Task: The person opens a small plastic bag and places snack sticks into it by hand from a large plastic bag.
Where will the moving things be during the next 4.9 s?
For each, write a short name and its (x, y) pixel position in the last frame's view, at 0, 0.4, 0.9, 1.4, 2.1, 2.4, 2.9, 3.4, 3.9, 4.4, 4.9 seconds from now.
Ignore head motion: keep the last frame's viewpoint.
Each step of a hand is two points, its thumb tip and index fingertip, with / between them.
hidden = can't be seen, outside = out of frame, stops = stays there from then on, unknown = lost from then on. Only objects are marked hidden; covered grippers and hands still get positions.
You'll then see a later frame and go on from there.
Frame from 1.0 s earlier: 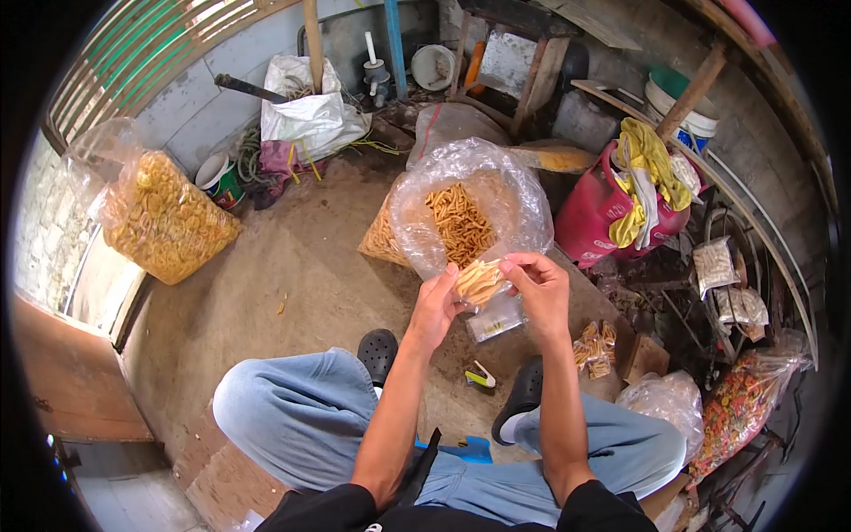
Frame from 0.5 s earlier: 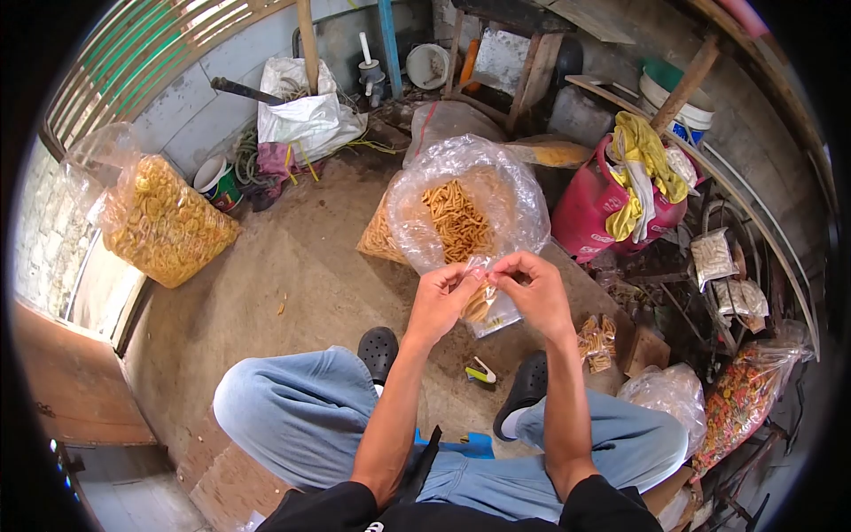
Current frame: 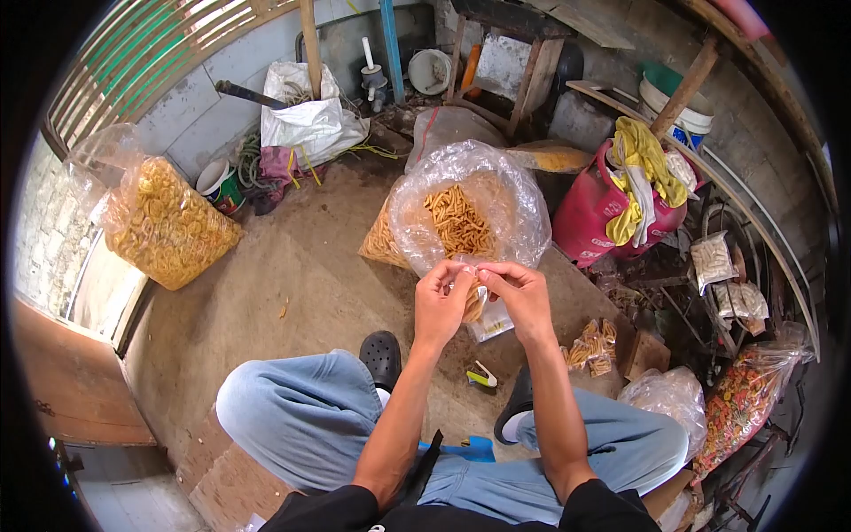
left hand: (469, 268)/(472, 271) (469, 266)/(470, 268) (471, 272)/(477, 271) (464, 265)/(468, 268) (466, 268)/(474, 268) (472, 267)/(476, 273) (481, 271)/(484, 273) (493, 293)/(484, 281) (498, 307)/(489, 285) stops
right hand: (484, 274)/(480, 268) (484, 272)/(479, 265) (485, 277)/(481, 268) (479, 275)/(481, 262) (480, 276)/(478, 270) (488, 275)/(485, 273) (506, 265)/(499, 265) (544, 247)/(518, 254) (530, 262)/(507, 268) (520, 273)/(505, 270) (518, 275)/(508, 280)

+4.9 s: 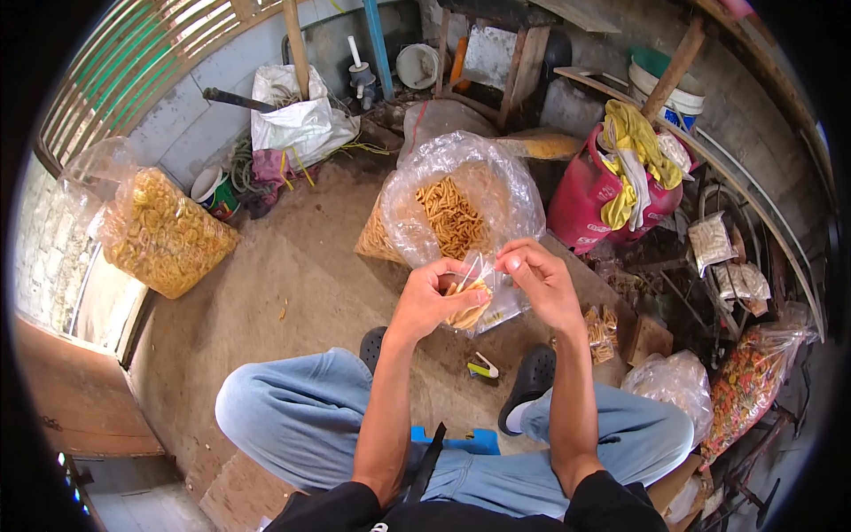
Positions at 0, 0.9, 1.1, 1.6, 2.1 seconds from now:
left hand: (483, 295)/(475, 278) (478, 284)/(472, 271) (481, 283)/(474, 268) (487, 281)/(478, 266) (478, 274)/(470, 263)
right hand: (508, 263)/(498, 268) (489, 269)/(488, 261) (492, 262)/(489, 257) (495, 259)/(491, 257) (495, 251)/(484, 250)

